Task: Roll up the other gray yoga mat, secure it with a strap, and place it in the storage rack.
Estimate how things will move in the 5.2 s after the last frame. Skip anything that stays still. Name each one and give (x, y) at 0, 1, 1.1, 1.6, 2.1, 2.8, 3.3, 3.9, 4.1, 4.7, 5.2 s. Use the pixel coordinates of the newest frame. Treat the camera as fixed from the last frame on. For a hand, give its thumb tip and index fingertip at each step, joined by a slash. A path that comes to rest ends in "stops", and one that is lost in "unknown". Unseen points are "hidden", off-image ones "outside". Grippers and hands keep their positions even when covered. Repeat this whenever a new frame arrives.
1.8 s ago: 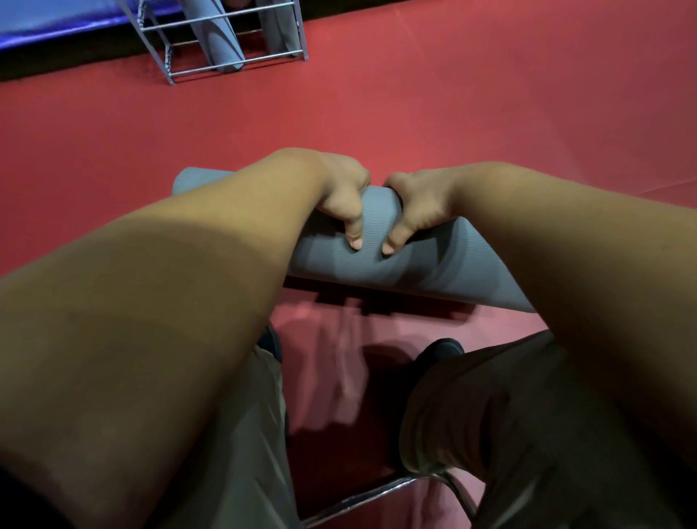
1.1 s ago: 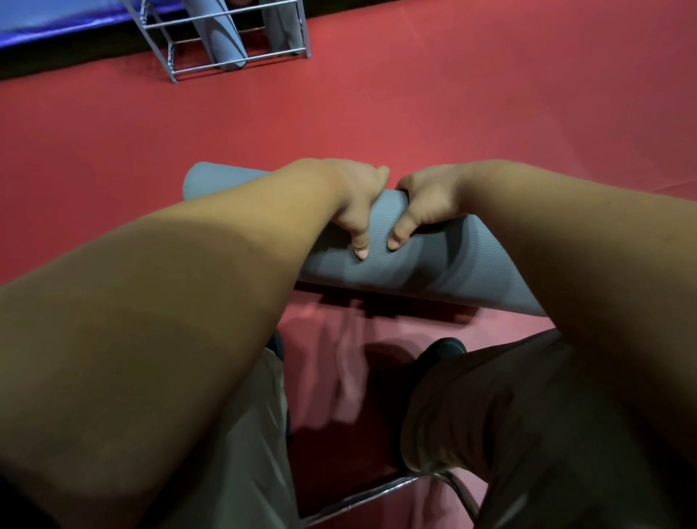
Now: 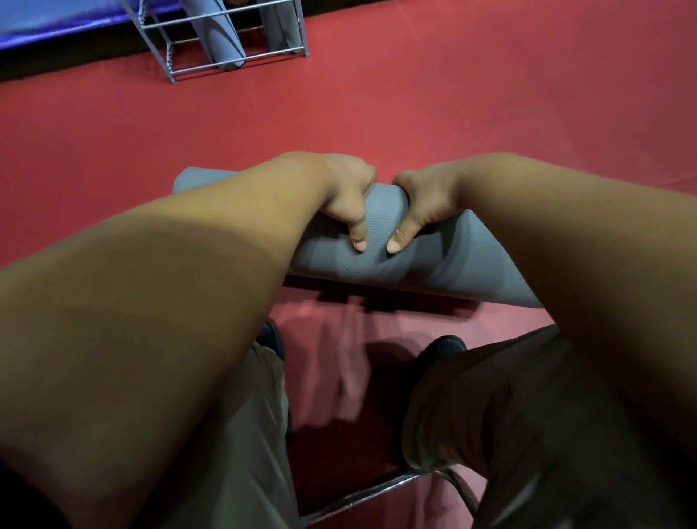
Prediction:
gray yoga mat: (379, 238) (387, 244) (388, 244) (382, 244) (383, 247) (383, 246) (378, 249) (372, 252) (372, 253) (374, 257) (374, 259)
left hand: (362, 251)/(356, 201) (375, 254)/(353, 213) (375, 252)/(359, 204) (369, 258)/(354, 200) (374, 253)/(358, 206) (373, 250)/(354, 210) (361, 258)/(354, 201) (352, 245)/(346, 207) (357, 265)/(350, 200) (362, 256)/(344, 224) (363, 270)/(359, 209)
right hand: (389, 253)/(397, 202) (402, 258)/(407, 215) (403, 255)/(407, 216) (403, 253)/(406, 221) (397, 258)/(401, 217) (394, 259)/(401, 203) (399, 255)/(401, 225) (384, 256)/(394, 213) (383, 255)/(399, 222) (383, 269)/(382, 212) (385, 264)/(393, 233)

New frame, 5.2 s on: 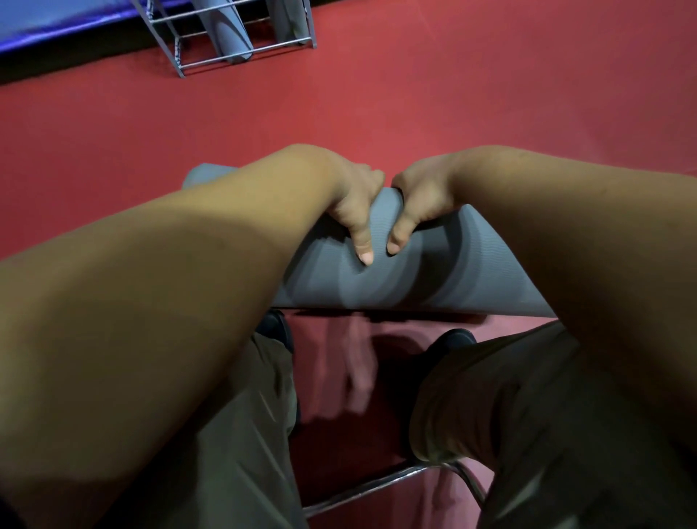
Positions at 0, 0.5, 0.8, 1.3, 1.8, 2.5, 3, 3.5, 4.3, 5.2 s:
gray yoga mat: (381, 251) (388, 248) (386, 249) (376, 253) (376, 257) (376, 266) (372, 261) stops
left hand: (370, 261)/(367, 200) (374, 251)/(354, 217) (377, 247)/(360, 204) (362, 256)/(351, 217) (364, 271)/(358, 208) (354, 263)/(346, 237) (363, 258)/(349, 215) (353, 241)/(342, 219) (362, 251)/(355, 215) (349, 252)/(345, 222)
right hand: (393, 255)/(400, 225) (400, 256)/(392, 201) (398, 256)/(399, 216) (392, 251)/(390, 213) (389, 256)/(401, 231) (393, 263)/(390, 228) (383, 250)/(385, 229) (379, 259)/(379, 213) stops

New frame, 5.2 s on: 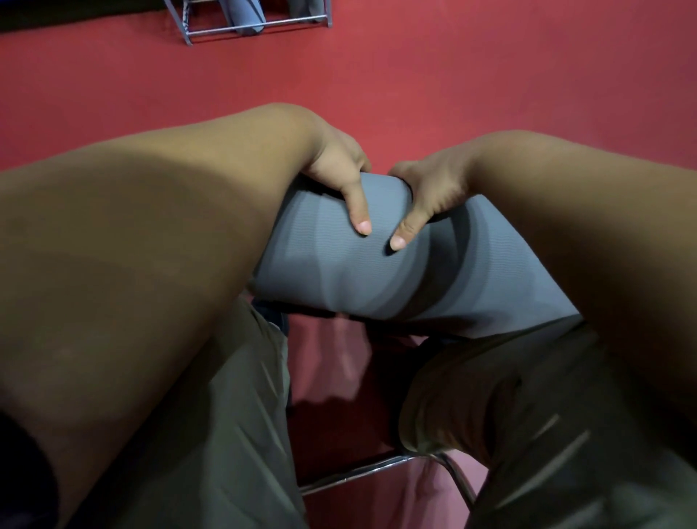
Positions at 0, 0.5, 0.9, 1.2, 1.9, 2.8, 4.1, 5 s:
left hand: (361, 239)/(357, 208) (372, 252)/(372, 199) (368, 240)/(356, 216) (363, 239)/(359, 215) (371, 240)/(362, 210) (372, 244)/(366, 207) (365, 240)/(353, 208) (359, 237)/(352, 204)
right hand: (394, 251)/(389, 200) (398, 244)/(402, 219) (395, 249)/(393, 215) (383, 252)/(400, 216) (391, 255)/(393, 200) (392, 243)/(393, 194) (386, 251)/(386, 197) (383, 247)/(388, 189)

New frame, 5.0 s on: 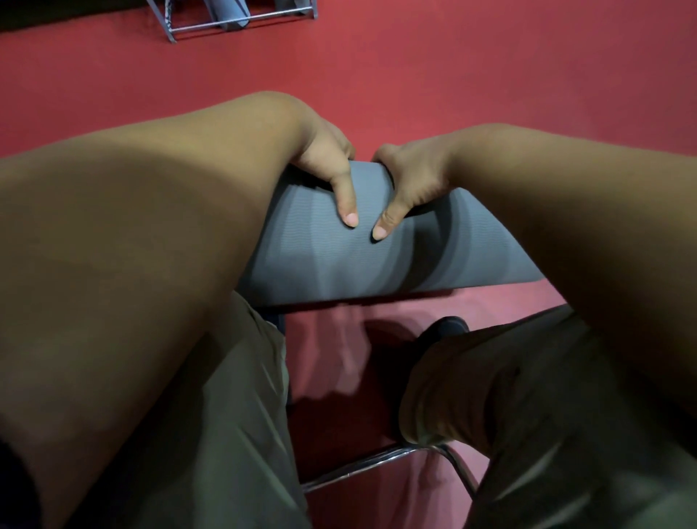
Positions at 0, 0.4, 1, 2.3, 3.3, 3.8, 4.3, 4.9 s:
gray yoga mat: (365, 233) (373, 238) (375, 236) (374, 243) (387, 245) (371, 237) (374, 231) (377, 216)
left hand: (350, 231)/(342, 198) (364, 240)/(358, 185) (358, 233)/(351, 202) (359, 244)/(350, 219) (380, 254)/(366, 205) (357, 237)/(347, 211) (362, 248)/(353, 178) (359, 220)/(349, 190)
right hand: (374, 241)/(378, 181) (382, 228)/(395, 198) (387, 229)/(387, 198) (383, 247)/(381, 207) (382, 235)/(381, 213) (377, 242)/(380, 204) (376, 226)/(386, 205) (382, 225)/(395, 187)

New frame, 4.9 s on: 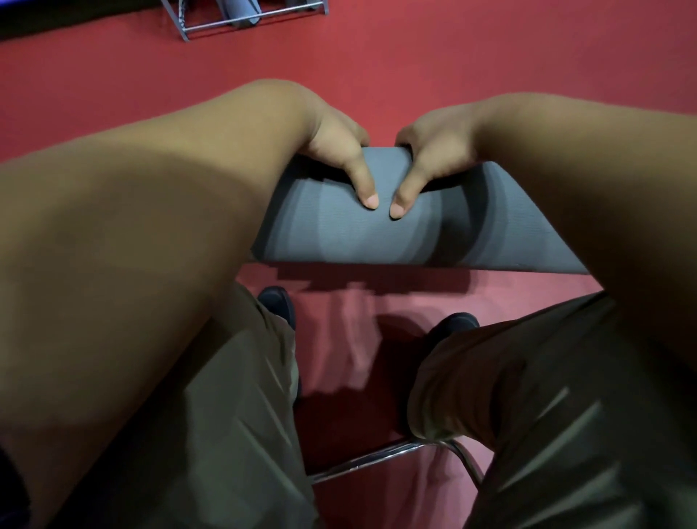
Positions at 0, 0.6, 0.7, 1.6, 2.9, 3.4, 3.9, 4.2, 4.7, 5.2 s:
gray yoga mat: (386, 210) (384, 211) (387, 214) (390, 224) (384, 155) (358, 101) (318, 79) (292, 89) (333, 116) (313, 47)
left hand: (368, 214)/(358, 184) (368, 221)/(354, 191) (366, 218)/(351, 200) (361, 241)/(357, 205) (330, 60)/(317, 156) outside/(331, 48) outside/(299, 42) outside/(259, 34) (292, 43)/(313, 96) (277, 79)/(296, 84)
right hand: (391, 219)/(405, 181) (393, 212)/(396, 180) (399, 222)/(391, 173) (393, 216)/(404, 218) (376, 163)/(411, 159) (362, 127)/(381, 122) (338, 22)/(332, 63) (279, 134)/(321, 121) (313, 78)/(339, 109) (347, 51)/(335, 79)

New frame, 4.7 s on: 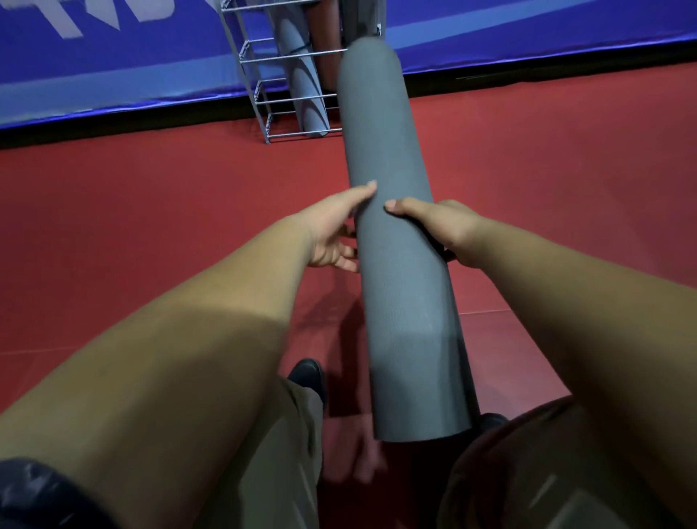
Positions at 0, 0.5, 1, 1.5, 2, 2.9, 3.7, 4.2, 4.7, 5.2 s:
gray yoga mat: (397, 235) (390, 189) (403, 221) (427, 234) (419, 265) (419, 263) (410, 260) (406, 262) (406, 258) (404, 242)
left hand: (376, 186)/(383, 218) (360, 207)/(374, 212) (366, 155)/(384, 175) (388, 41)/(390, 109) (378, 120)/(374, 158) (439, 163)/(405, 116) (422, 179)/(393, 106) (426, 190)/(395, 86) (422, 177)/(405, 153) (382, 151)/(383, 141)
right hand: (388, 210)/(402, 228) (415, 194)/(402, 209) (455, 157)/(428, 192) (507, 78)/(456, 122) (484, 107)/(441, 162) (472, 127)/(439, 172) (443, 151)/(434, 159) (429, 181)/(415, 146) (430, 175)/(422, 165) (389, 153)/(459, 150)

